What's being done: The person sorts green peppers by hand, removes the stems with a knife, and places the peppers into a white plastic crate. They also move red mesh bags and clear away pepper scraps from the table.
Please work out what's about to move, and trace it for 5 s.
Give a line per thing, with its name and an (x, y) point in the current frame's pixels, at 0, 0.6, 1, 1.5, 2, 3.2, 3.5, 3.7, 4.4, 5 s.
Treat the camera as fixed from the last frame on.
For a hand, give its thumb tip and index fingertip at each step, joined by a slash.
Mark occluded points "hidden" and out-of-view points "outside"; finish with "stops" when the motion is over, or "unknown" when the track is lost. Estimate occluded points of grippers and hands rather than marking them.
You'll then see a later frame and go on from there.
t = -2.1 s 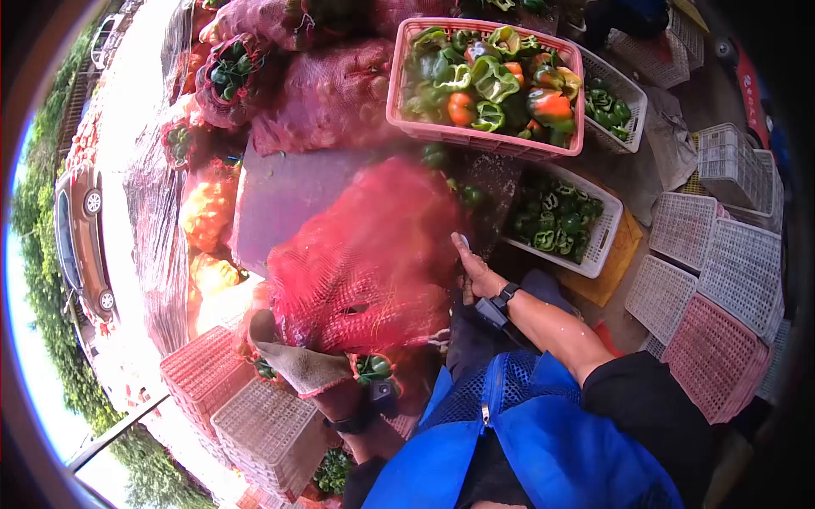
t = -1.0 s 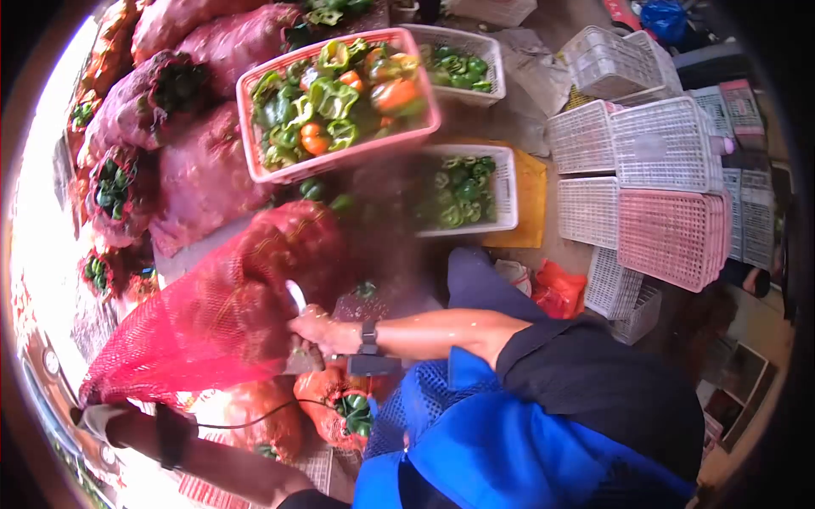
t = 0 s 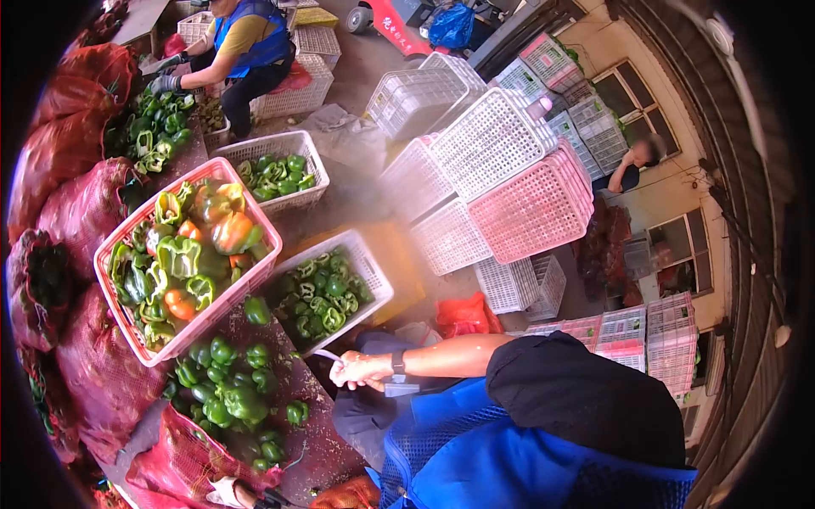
curved knife: (329, 356) (372, 328) (373, 326) (391, 321) (356, 330) hidden hidden hidden (291, 352) hidden
left hand: (238, 473)/(224, 475) (249, 463)/(237, 464) (224, 478)/(221, 480) (302, 478)/(307, 464) (325, 418)/(325, 415) (436, 391)/(430, 392) (446, 388)/(440, 387) (458, 371)/(447, 372) (423, 411)/(407, 409) (258, 384)/(245, 377)
right hand: (335, 379)/(342, 383) (372, 351)/(372, 354) (375, 348)/(374, 347) (398, 341)/(397, 330) (370, 343)/(360, 328) (405, 370)/(396, 367) (413, 367)/(405, 364) (416, 362)/(410, 358) (310, 357)/(308, 352) (273, 328)/(253, 304)

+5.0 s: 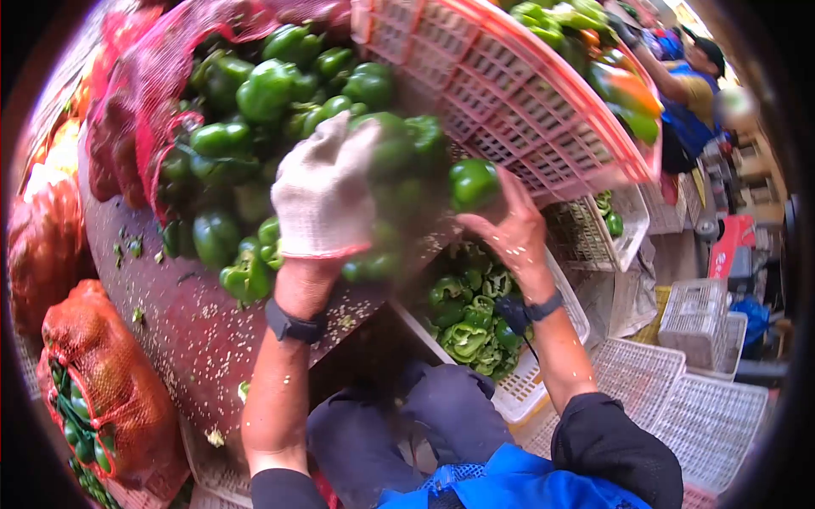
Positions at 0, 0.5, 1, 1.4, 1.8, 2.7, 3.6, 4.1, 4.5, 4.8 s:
curved knife: hidden hidden hidden (603, 375) (590, 391) (553, 381) (568, 361) (577, 346) (557, 343) (557, 325)
green bell pepper: (474, 185) (497, 242) (491, 308) (472, 252) (505, 245) hidden (505, 333) (501, 304) (496, 318) (494, 307)
left hand: (341, 166)/(363, 118) (461, 212)/(450, 197) (510, 284)/(510, 264) (505, 285)/(508, 263) (537, 287)/(535, 262) (589, 404)/(586, 371) (542, 374)/(538, 341) (487, 286)/(493, 281) (494, 344)/(504, 312) (483, 344)/(493, 309)
right hand: (463, 218)/(504, 166) (499, 310)/(552, 236) (516, 417)/(564, 397) (594, 394)/(573, 367) (580, 405)/(557, 399) (541, 403)/(527, 384) (530, 433)/(511, 418) (531, 389)/(550, 330) (508, 380)/(527, 331) (508, 358)/(519, 322)

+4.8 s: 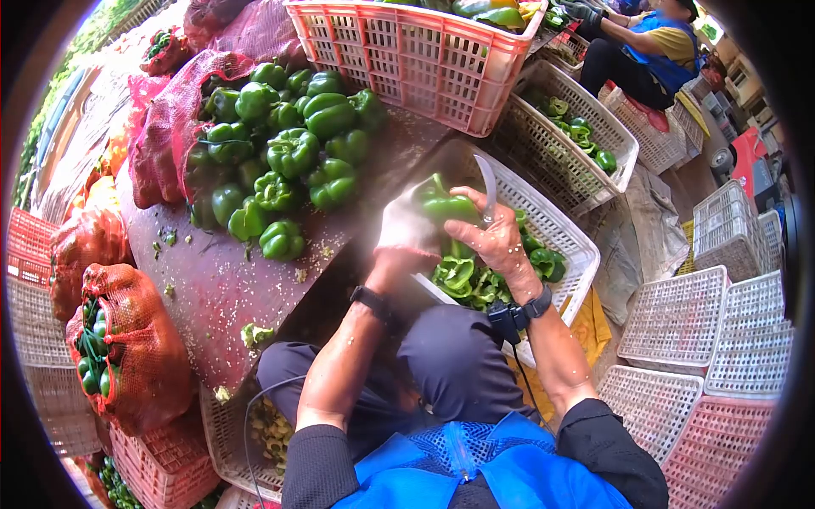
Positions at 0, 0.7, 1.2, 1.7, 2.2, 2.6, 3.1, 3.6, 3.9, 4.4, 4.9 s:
curved knife: (489, 185) (482, 185) (477, 186) (540, 171) (485, 169) (492, 161) (343, 171) (340, 162) (367, 161) (381, 196) (372, 195)
green bell pepper: (448, 210) (443, 223) (443, 211) (467, 219) hidden hidden hidden hidden hidden hidden hidden
green bell pepper: (331, 185) (331, 185) (331, 185) (331, 185) (331, 185) (331, 185) (331, 185) (330, 186) (336, 192) (344, 213) (345, 213)
pepper stem with pale core: hidden hidden (454, 201) (501, 186) (447, 193) (450, 181) (345, 223) (273, 257) (244, 272) stops
left hand: (441, 240)/(437, 202) (428, 246)/(433, 218) (430, 214)/(421, 208) (453, 183)/(451, 176) (451, 194)/(437, 189) (420, 210)/(419, 207) (290, 231)/(278, 215) (226, 256)/(219, 241) (296, 234)/(288, 220) (346, 214)/(343, 199) (351, 221)/(340, 195)
right hand: (450, 228)/(452, 193) (458, 239)/(450, 198) (458, 218)/(458, 190) (506, 185)/(504, 180) (447, 210)/(449, 186) (456, 197)/(465, 180) (336, 217)/(339, 173) (325, 194)/(340, 158) (347, 208)/(351, 167) (365, 223)/(359, 196) (373, 222)/(385, 218)

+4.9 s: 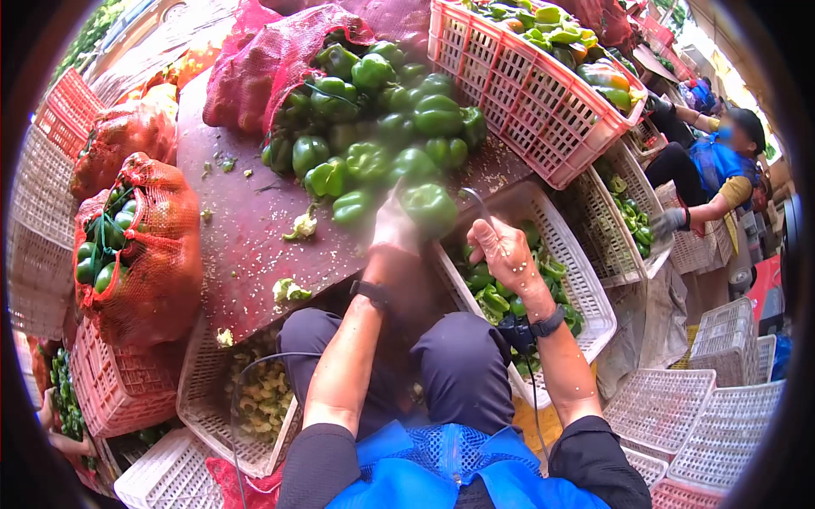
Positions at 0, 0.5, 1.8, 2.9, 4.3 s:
curved knife: (476, 204) (493, 222) (580, 249) (556, 229) hidden
green bell pepper: (428, 210) (433, 206) (481, 233) hidden hidden
left hand: (433, 219)/(432, 192) (432, 197)/(432, 180) (478, 189)/(488, 192) (537, 263)/(539, 246) (285, 215)/(286, 197)
right hand: (472, 228)/(476, 229) (500, 244)/(484, 258) (566, 262)/(554, 248) (536, 269)/(542, 269) (416, 186)/(408, 144)

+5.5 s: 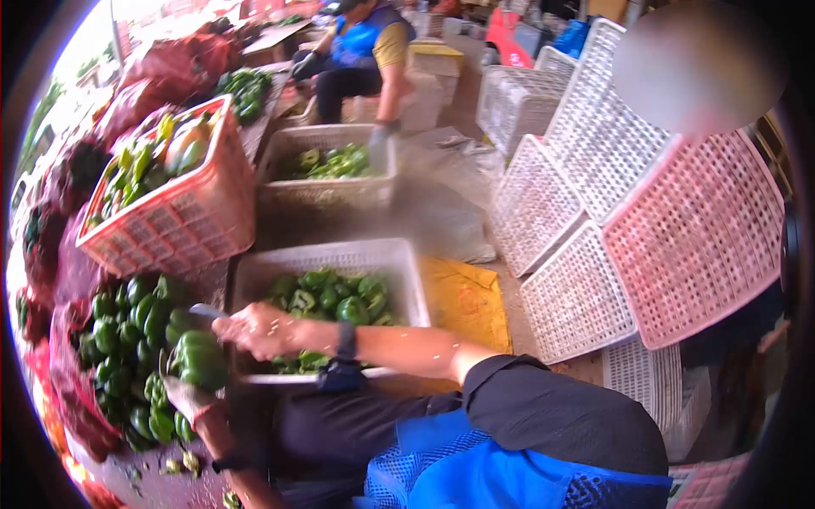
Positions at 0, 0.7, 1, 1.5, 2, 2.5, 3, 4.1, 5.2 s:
curved knife: (209, 312) (244, 344) (231, 309) (220, 289) (229, 300) (296, 258) hidden (245, 296) hidden
green bell pepper: (199, 360) (202, 346) (227, 346) (217, 323) (226, 337) (213, 340) (241, 342) hidden hidden
left hand: (195, 345)/(194, 336) (166, 335)/(183, 320) (183, 324)/(202, 313) (203, 334)/(199, 310) (230, 341)/(219, 327) (175, 334)/(208, 322) (210, 325)/(234, 330) (247, 317)/(233, 302) (155, 493)/(151, 489)
right hand: (220, 323)/(238, 346) (258, 354)/(276, 355) (240, 347)/(219, 302) (228, 352)/(216, 310) (236, 347)/(225, 331) (292, 280)/(296, 267) (254, 346)/(236, 326) (249, 319)/(238, 300) (235, 366)/(228, 359)

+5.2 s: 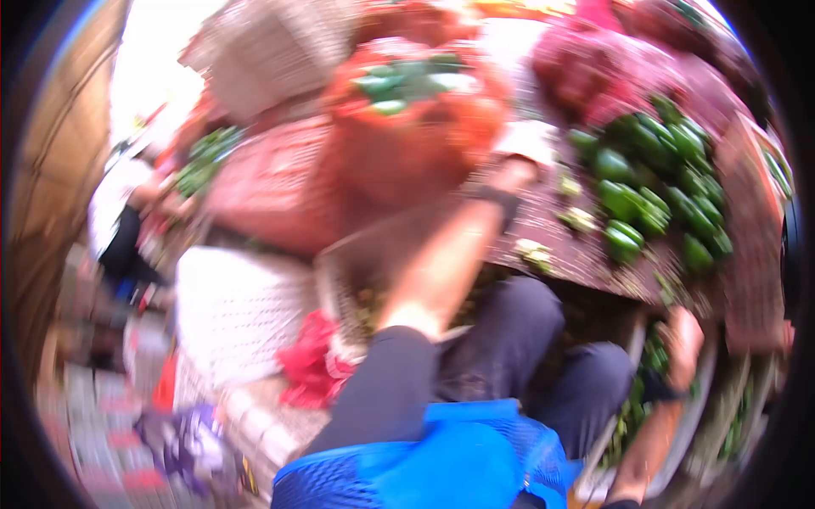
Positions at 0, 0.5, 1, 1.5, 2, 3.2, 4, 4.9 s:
curved knife: hidden hidden hidden hidden (666, 265) hidden (725, 339) (731, 367)
green bell pepper: (623, 242) (623, 242) (649, 217) (631, 219) (611, 222) (669, 289) (679, 312) (697, 338)
left hand: (545, 152)/(546, 147) (548, 185)/(546, 172) (614, 252)/(611, 228) (625, 270)/(613, 239) (579, 232)/(586, 207) (691, 261)/(697, 264) (690, 303)/(693, 288) (703, 369)/(715, 344)
right hand: (663, 326)/(671, 320) (629, 251)/(634, 211) (623, 252)/(636, 223) (592, 269)/(607, 227) (653, 288)/(627, 283) (675, 324)/(709, 291) (688, 343)/(715, 320) (707, 377)/(732, 360)

